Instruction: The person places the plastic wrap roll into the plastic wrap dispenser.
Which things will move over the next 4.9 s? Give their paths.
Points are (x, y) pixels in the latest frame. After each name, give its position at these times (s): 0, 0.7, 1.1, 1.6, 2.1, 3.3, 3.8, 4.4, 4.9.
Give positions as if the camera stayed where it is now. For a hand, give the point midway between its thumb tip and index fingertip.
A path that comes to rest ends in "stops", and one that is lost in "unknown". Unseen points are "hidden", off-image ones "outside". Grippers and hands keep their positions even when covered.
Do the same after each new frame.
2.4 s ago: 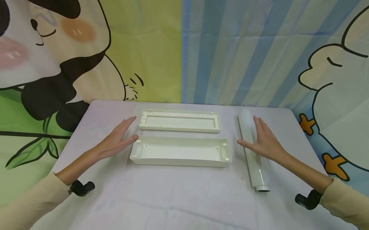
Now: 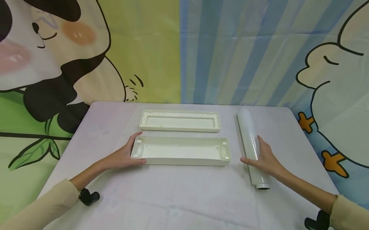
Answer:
plastic wrap roll: (252, 148) (252, 148) (251, 148) (251, 148) (252, 148) (254, 145) (254, 138) (244, 133) (218, 138)
right hand: (249, 148) (252, 152) (252, 152) (252, 153) (254, 152) (257, 150) (258, 145) (253, 142) (235, 146)

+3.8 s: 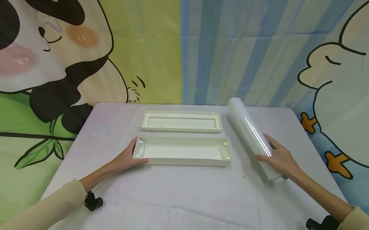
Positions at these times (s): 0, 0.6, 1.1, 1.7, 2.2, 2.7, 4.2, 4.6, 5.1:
plastic wrap roll: (255, 138) (244, 133) (218, 138) (198, 139) (190, 143) (184, 144) (182, 150) stops
right hand: (259, 145) (254, 143) (235, 146) (219, 142) (207, 144) (197, 145) (193, 148) (193, 149) (200, 147)

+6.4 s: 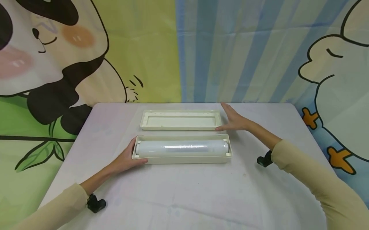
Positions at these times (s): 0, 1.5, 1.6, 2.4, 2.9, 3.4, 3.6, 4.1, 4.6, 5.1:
right hand: (217, 115) (211, 120) (211, 120) (215, 116) (221, 118) (221, 123) stops

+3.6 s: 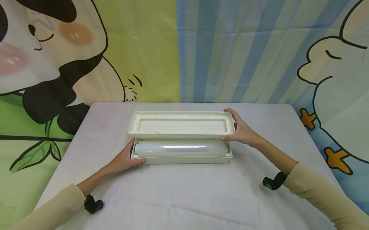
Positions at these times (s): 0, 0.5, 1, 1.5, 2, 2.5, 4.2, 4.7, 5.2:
white dispenser lid with green label: (182, 125) (181, 124) (181, 126) (181, 127) (185, 125) (186, 126) (183, 126) (182, 131) (182, 142)
left hand: (141, 147) (141, 148) (131, 127) (138, 128) (140, 128) (144, 126) (137, 118) (139, 136) (142, 151)
right hand: (221, 124) (220, 124) (220, 124) (221, 124) (225, 112) (227, 115) (227, 122) (223, 137) (221, 149)

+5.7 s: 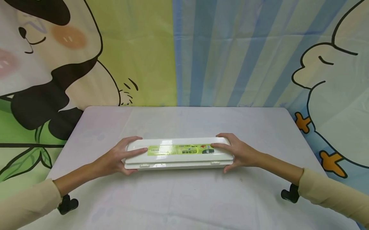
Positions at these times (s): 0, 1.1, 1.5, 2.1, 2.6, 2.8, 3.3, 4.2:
left hand: (140, 162) (137, 155) stops
right hand: (217, 161) (215, 153) stops

